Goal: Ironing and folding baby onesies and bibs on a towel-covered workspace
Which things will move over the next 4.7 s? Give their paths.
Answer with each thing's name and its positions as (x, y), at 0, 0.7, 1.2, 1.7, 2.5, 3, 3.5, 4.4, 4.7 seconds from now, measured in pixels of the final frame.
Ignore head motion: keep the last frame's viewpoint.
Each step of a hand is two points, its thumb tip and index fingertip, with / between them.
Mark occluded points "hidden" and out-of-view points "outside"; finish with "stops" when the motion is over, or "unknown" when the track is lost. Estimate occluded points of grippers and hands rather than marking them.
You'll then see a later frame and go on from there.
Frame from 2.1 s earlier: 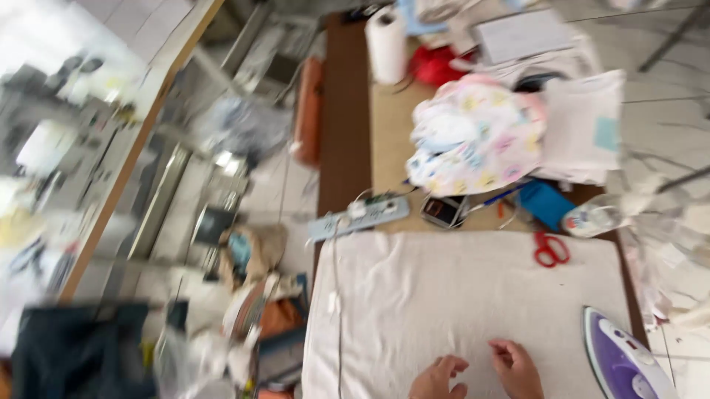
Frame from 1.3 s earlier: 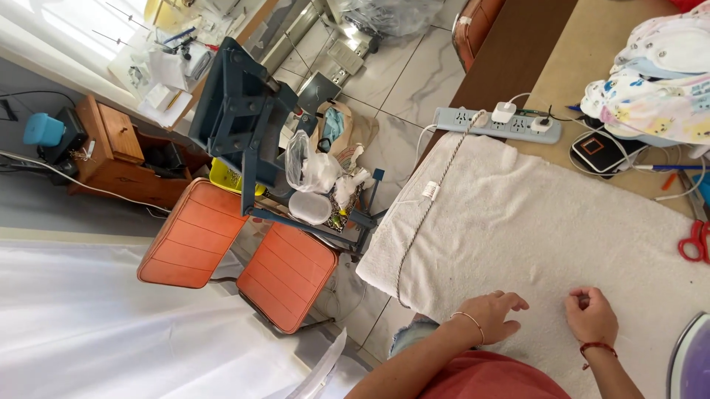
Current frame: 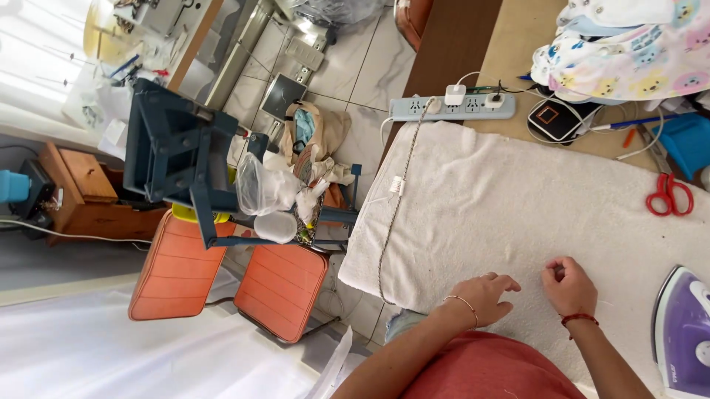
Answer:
pink pastel bib with bunny print: (649, 64) (649, 64) (649, 64) (649, 64) (649, 64) (649, 64) (649, 64) (658, 109) (559, 283)
white bib with blue whale print: hidden hidden hidden hidden hidden hidden (563, 63) (584, 75) (547, 216)
left hand: (507, 305)/(516, 289) (508, 309)/(516, 293) (507, 306)/(516, 292) (484, 255)/(482, 228) (473, 213)/(475, 185) (475, 209)/(478, 182) (480, 209)/(484, 184) (479, 218)/(485, 194) (478, 241)/(485, 241)
right hand: (547, 272)/(546, 271) (547, 273)/(545, 271) (547, 273)/(545, 271) (543, 254)/(552, 238) (544, 217)/(566, 201) (549, 219)/(569, 201) (552, 224)/(572, 198) (697, 116)/(698, 119) (576, 300)/(580, 301)

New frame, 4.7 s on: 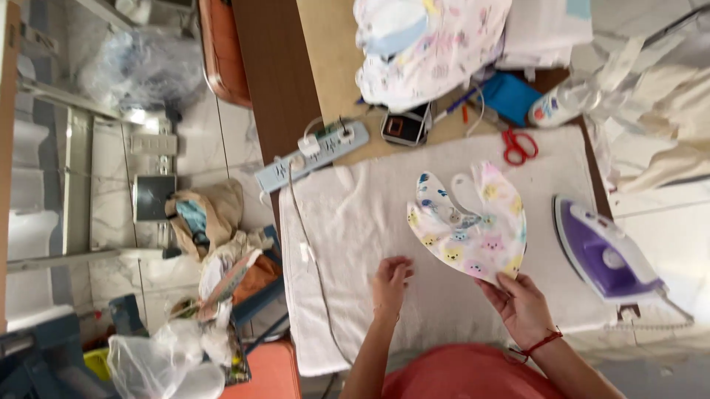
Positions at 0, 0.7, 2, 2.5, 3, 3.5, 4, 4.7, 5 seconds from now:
pink pastel bib with bunny print: (484, 244) (489, 286) (481, 297) (441, 293) (430, 293) (420, 282) stops
white bib with blue whale print: (442, 206) (478, 278) stops
purple and white iron: (605, 253) (605, 253) (605, 253) (605, 253) (586, 267) (403, 316) (411, 321) (379, 303) (389, 307)
left hand: (401, 266)/(406, 261) (436, 242)/(423, 243) (450, 266)/(447, 257) (363, 297)/(355, 297) (361, 293)/(373, 277) (341, 273)/(347, 262) (349, 257)/(339, 259) (343, 249)/(335, 242) (341, 249)/(336, 241)
right hand: (500, 276)/(503, 274) (524, 289)/(524, 280) (455, 263)/(459, 260) (594, 239)/(620, 218) (589, 282)/(604, 238) (398, 329)/(385, 303) (405, 339)/(398, 298) (367, 313)/(361, 283) (373, 315)/(366, 285)

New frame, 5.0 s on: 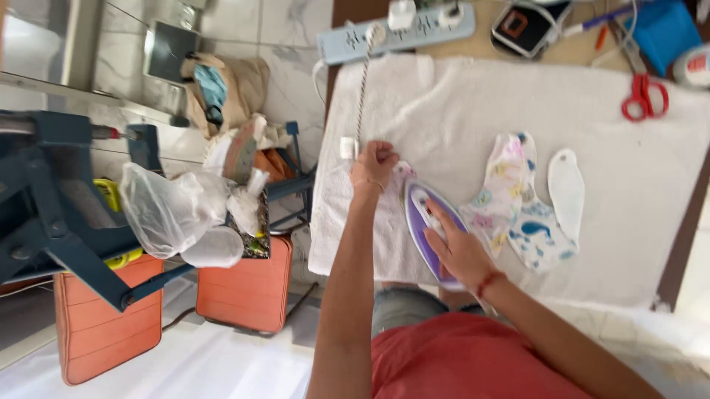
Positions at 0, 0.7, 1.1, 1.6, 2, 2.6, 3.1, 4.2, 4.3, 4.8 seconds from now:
pink pastel bib with bunny print: (486, 211) (486, 211) (486, 211) (486, 211) (486, 211) (418, 259) (429, 253) (409, 237) (407, 238) (418, 246)
purple and white iron: (439, 233) (436, 225) (483, 254) (670, 266) (583, 267) (489, 262) (502, 255) (443, 265) (450, 247) (465, 260)
left hand: (393, 160)/(388, 150) (393, 160)/(389, 149) (392, 159)/(387, 150) (407, 188)/(402, 174) (427, 230)/(407, 225) (393, 212)/(379, 212) (385, 200)/(372, 191) (374, 186)/(375, 192) stops
right hand: (423, 235)/(421, 203) (422, 229)/(418, 197) (469, 264)/(454, 230) (668, 264)/(683, 236) (584, 270)/(587, 235) (476, 278)/(457, 249) (500, 248)/(517, 218) (450, 264)/(465, 241) (461, 244)/(475, 223) (461, 268)/(459, 239)

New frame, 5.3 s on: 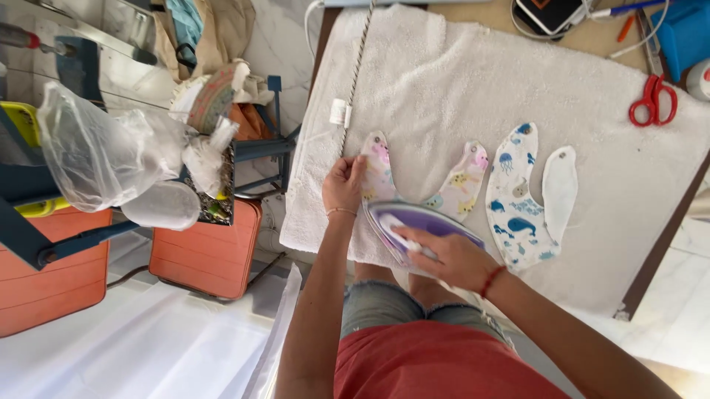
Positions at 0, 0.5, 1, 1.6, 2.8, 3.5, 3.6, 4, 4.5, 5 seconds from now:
pink pastel bib with bunny print: (427, 204) (437, 207) (418, 217) stops
purple and white iron: (424, 235) (421, 238) (422, 240) (514, 290) (516, 236) (559, 299) (577, 293) (618, 252) (607, 242) (602, 241)
left hand: (360, 157)/(362, 164) (358, 156)/(360, 158) (347, 151)/(353, 146) (390, 191)/(403, 177) (516, 136)/(510, 125) (448, 234)/(458, 210) (450, 243)/(458, 212) (462, 255)/(478, 223) (446, 277)/(461, 251) (422, 254)/(428, 246)
right hand: (412, 259)/(395, 232) (404, 256)/(390, 226) (411, 256)/(397, 227) (510, 317)/(495, 281) (561, 238)/(556, 211) (617, 310)/(620, 285) (639, 303)/(643, 281) outside (708, 264)/outside (686, 252)/(695, 246)

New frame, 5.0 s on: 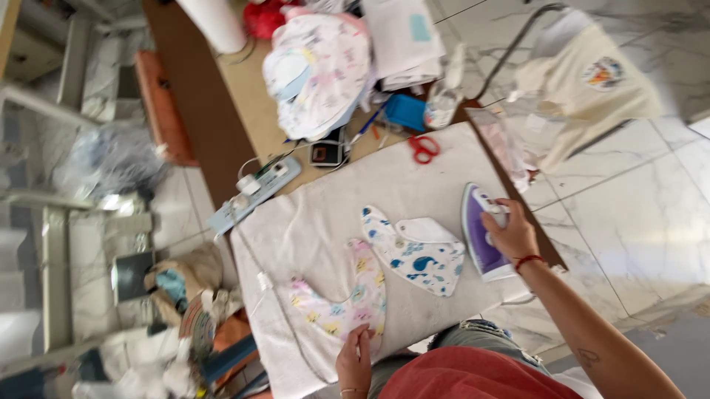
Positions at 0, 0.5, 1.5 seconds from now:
left hand: (364, 335)/(368, 326) (249, 274)/(236, 262) (246, 219)/(228, 200)
right hand: (483, 215)/(495, 205) (310, 246)/(302, 229) (231, 204)/(235, 209)

